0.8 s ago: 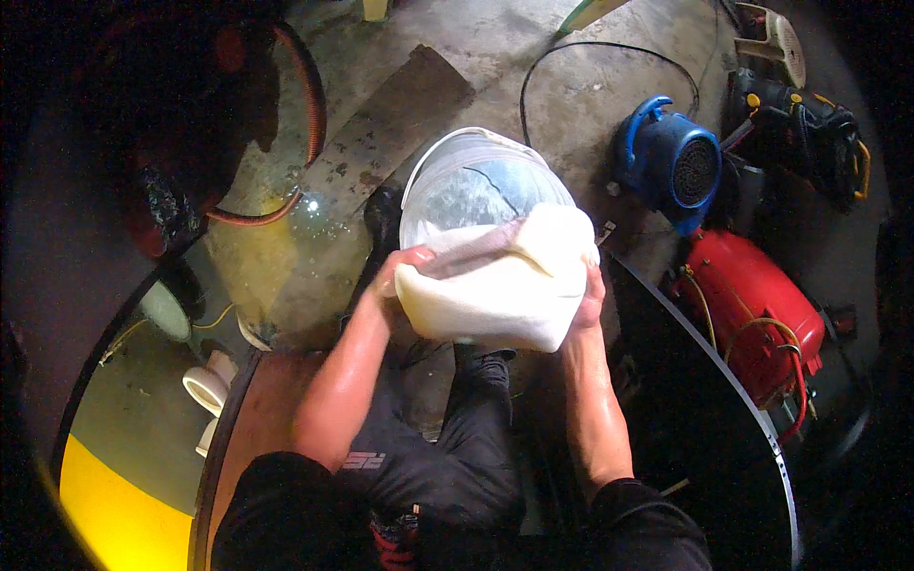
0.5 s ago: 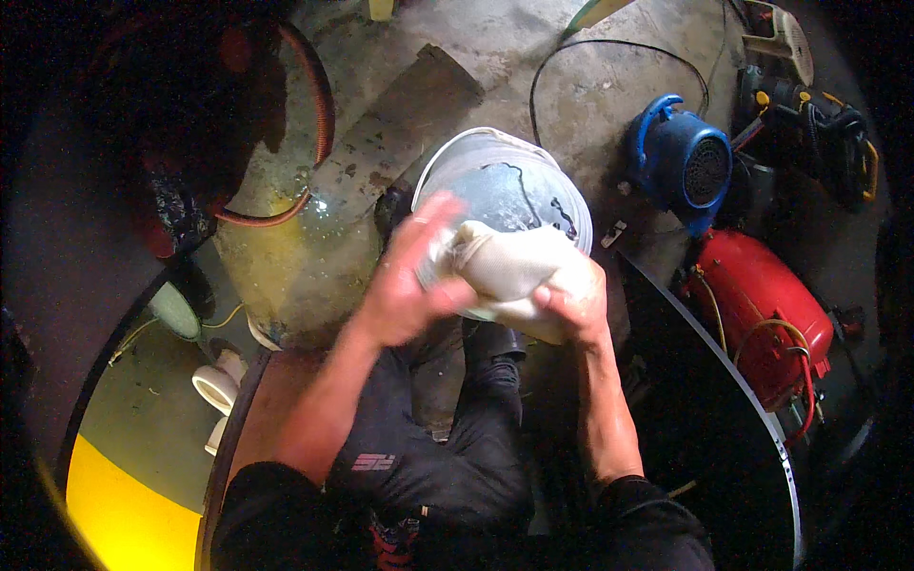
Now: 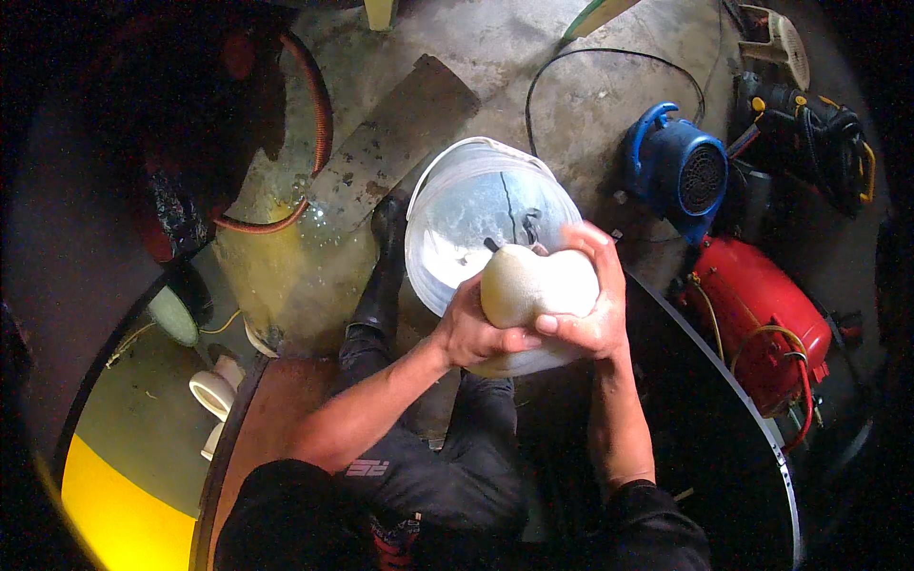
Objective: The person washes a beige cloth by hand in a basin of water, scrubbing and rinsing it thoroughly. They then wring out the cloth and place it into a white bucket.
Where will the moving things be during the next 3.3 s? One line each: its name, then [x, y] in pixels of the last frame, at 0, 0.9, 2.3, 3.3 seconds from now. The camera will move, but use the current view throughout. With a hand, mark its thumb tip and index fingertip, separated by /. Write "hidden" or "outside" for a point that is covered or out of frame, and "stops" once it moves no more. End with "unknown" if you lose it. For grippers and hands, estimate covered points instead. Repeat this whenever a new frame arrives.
beige cloth with black drawstring: [536, 297] [547, 316] [508, 327] [549, 334]
left hand: [541, 341]/[542, 270] [542, 331]/[539, 290] [462, 236]/[526, 258] [529, 358]/[527, 275]
right hand: [542, 322]/[567, 236] [564, 333]/[583, 280] [503, 397]/[507, 381] [644, 309]/[609, 311]

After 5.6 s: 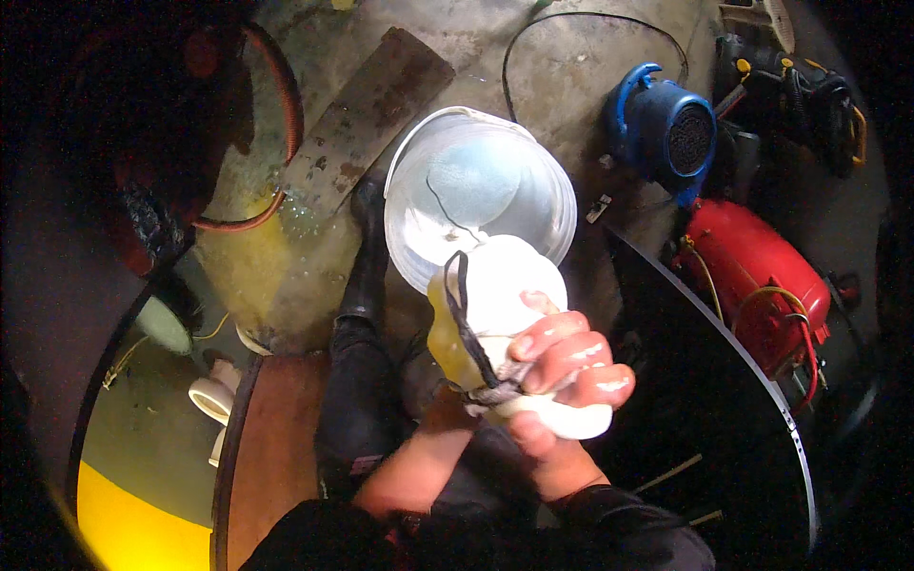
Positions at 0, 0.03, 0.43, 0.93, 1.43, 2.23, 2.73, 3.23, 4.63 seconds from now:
beige cloth with black drawstring: [500, 325] [502, 324] [535, 339] [572, 423] [528, 344] [521, 322] [507, 337] outside outside
left hand: [448, 298]/[468, 259] [451, 300]/[470, 260] [528, 367]/[491, 263] [580, 462]/[596, 447] [577, 426]/[575, 417] [578, 389]/[574, 379] [503, 388]/[480, 344] unknown
right hand: [513, 421]/[559, 391] [528, 424]/[567, 395] [645, 356]/[628, 345] [570, 325]/[576, 320] [510, 298]/[530, 296] [495, 293]/[508, 285] [543, 261]/[529, 268] [408, 376]/[358, 354] outside

